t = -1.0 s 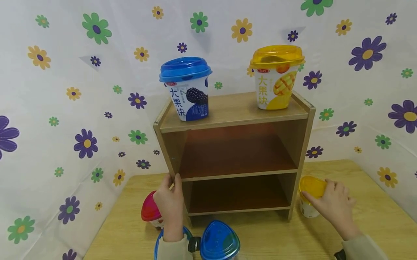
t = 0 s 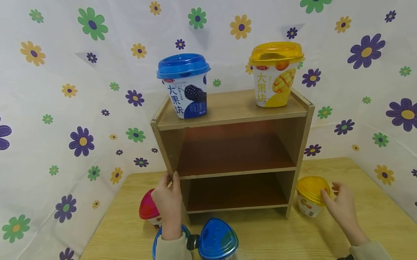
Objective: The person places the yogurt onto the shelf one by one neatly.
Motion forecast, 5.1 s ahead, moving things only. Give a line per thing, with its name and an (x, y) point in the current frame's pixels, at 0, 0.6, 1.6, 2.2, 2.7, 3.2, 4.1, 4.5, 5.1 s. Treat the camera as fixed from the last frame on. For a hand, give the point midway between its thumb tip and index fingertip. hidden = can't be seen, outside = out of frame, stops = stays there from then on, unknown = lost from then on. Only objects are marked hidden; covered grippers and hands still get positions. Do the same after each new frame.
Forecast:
yellow-lidded mango yogurt cup: (312, 196) (311, 195) (311, 196) (312, 197) (311, 198) (312, 198) (313, 198) (317, 197) (334, 186)
right hand: (314, 183) (313, 179) (312, 180) (314, 185) (310, 180) (312, 190) (296, 198) (302, 198) (317, 186)

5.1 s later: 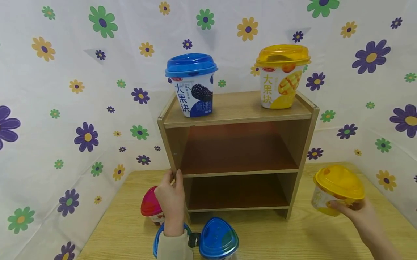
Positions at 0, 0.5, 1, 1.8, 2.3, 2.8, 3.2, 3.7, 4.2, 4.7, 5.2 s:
yellow-lidded mango yogurt cup: (336, 189) (326, 182) (255, 165) (211, 149) (201, 147) stops
left hand: (175, 167) (174, 167) (174, 167) (174, 168) (174, 167) (174, 168) (174, 167) (175, 170) (198, 194) (215, 221) (215, 226)
right hand: (320, 189) (307, 184) (249, 168) (208, 147) (201, 144) (222, 150) (273, 175) (278, 185) stops

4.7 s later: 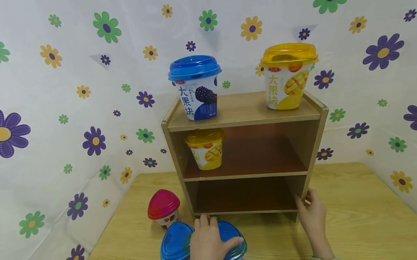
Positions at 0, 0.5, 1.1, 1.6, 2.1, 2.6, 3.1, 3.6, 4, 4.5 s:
blue-lidded blackberry yogurt cup: (227, 243) (226, 243) (225, 241) (225, 241) (229, 242) (229, 242) (232, 239) (231, 237) (234, 236) (235, 235)

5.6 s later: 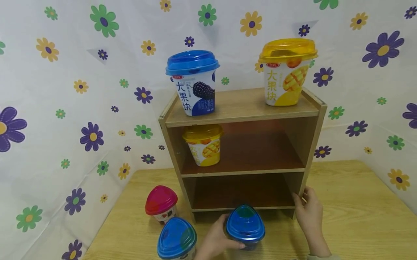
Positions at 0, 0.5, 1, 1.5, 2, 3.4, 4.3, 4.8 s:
blue-lidded blackberry yogurt cup: (246, 228) (249, 229) (262, 211) (267, 162) (272, 145) (280, 140) stops
left hand: (230, 223) (236, 224) (250, 206) (253, 164) (257, 145) (228, 165) (183, 215) (182, 220)

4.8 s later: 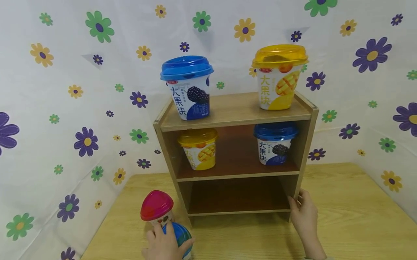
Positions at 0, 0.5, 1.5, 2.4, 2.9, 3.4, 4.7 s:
blue-lidded blackberry yogurt cup: (175, 243) (178, 241) (183, 239) (188, 237) (190, 235) (192, 235) (195, 235)
left hand: (178, 224) (180, 226) (177, 222) (181, 218) (185, 215) (189, 220) (186, 221)

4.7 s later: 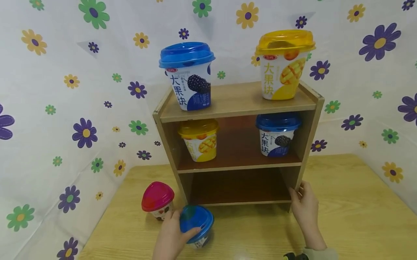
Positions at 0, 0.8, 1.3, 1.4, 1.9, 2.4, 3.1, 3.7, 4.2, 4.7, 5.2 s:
blue-lidded blackberry yogurt cup: (196, 226) (199, 224) (199, 225) (199, 225) (202, 225) (204, 221) (204, 206) (205, 196) (206, 189) (208, 185) (208, 185)
left hand: (187, 213) (185, 214) (191, 215) (191, 215) (193, 216) (194, 213) (195, 202) (194, 195) (195, 191) (197, 186) (184, 192)

